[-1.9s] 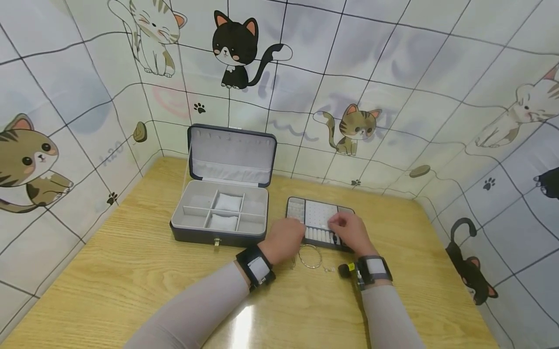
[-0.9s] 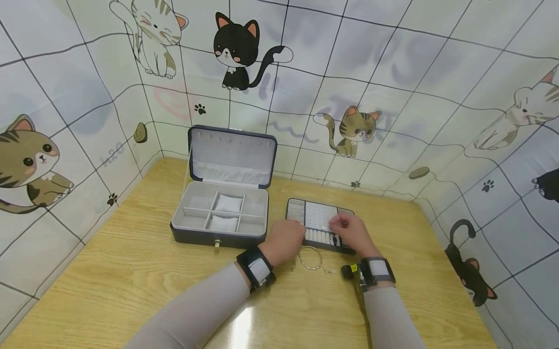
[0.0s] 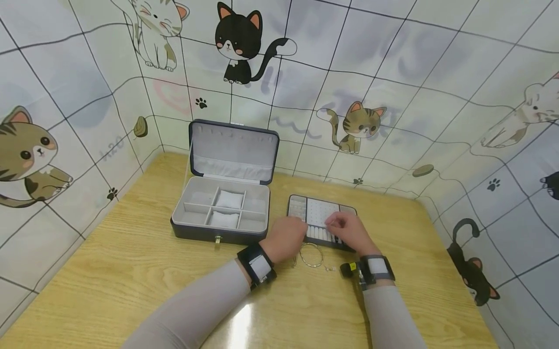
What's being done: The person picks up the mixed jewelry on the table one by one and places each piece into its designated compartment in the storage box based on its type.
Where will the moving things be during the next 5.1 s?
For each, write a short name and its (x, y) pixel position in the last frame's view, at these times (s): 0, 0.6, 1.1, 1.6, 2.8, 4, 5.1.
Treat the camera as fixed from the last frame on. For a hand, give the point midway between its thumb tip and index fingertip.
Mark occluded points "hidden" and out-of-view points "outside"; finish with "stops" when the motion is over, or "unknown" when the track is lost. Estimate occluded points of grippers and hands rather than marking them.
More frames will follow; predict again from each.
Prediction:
small stud earring: (330, 269) (330, 269) (330, 269) (330, 269) (330, 269) hidden (335, 229)
right hand: (329, 227) (330, 226) (331, 228) (333, 230) (330, 252) (338, 265) (339, 227)

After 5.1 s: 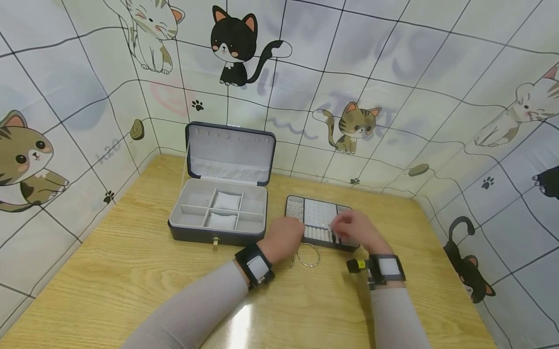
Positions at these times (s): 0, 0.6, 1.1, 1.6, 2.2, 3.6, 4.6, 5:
small stud earring: (332, 229) (338, 216) (336, 216) (332, 217) (329, 218) (329, 217) (329, 218) hidden
right hand: (336, 227) (342, 215) (340, 218) (337, 219) (334, 219) (333, 218) (332, 218) (323, 232)

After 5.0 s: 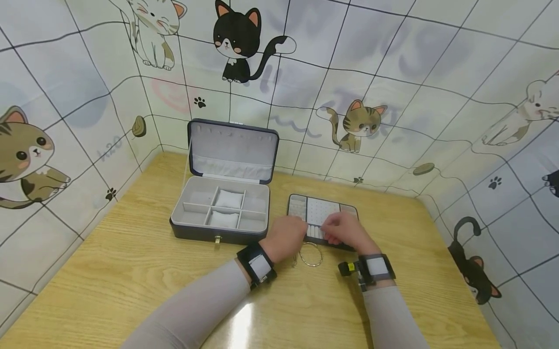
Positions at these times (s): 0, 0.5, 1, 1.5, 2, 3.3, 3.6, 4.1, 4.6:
right hand: (326, 231) (322, 238) (322, 242) (320, 246) (321, 244) (328, 247) stops

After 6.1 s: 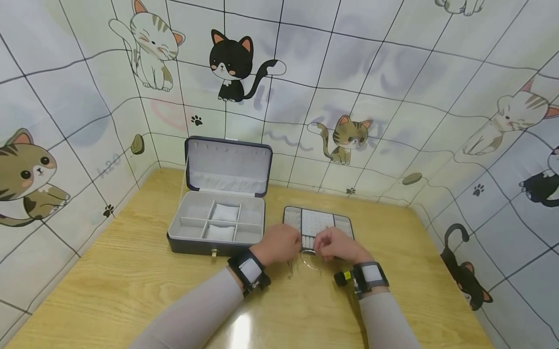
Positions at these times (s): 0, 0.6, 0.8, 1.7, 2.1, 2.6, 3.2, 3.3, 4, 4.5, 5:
thin silver bangle: (311, 260) (311, 259) (311, 259) (300, 253) (296, 248) (262, 227) (246, 231) (247, 232) (247, 237) stops
left hand: (300, 248) (302, 254) (302, 255) (299, 242) (296, 234) (263, 215) (247, 217) (248, 221) (253, 230) stops
right hand: (322, 254) (321, 252) (320, 252) (313, 247) stops

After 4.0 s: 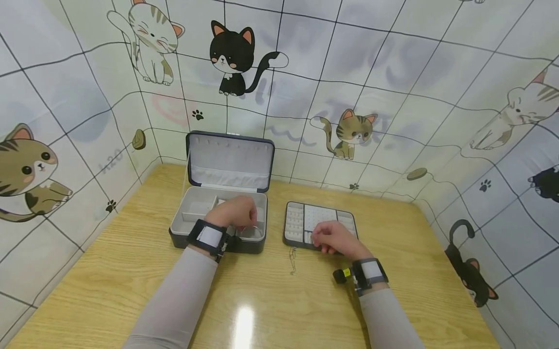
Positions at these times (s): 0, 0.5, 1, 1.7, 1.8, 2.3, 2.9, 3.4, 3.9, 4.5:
left hand: (255, 226) (255, 225) (257, 225) (259, 224) (259, 223) (267, 224) (275, 217) (286, 229) (292, 237) (284, 237)
right hand: (316, 240) (316, 240) (316, 240) (316, 239) (316, 238) (316, 238) (316, 238) (316, 237) (316, 237) (306, 252)

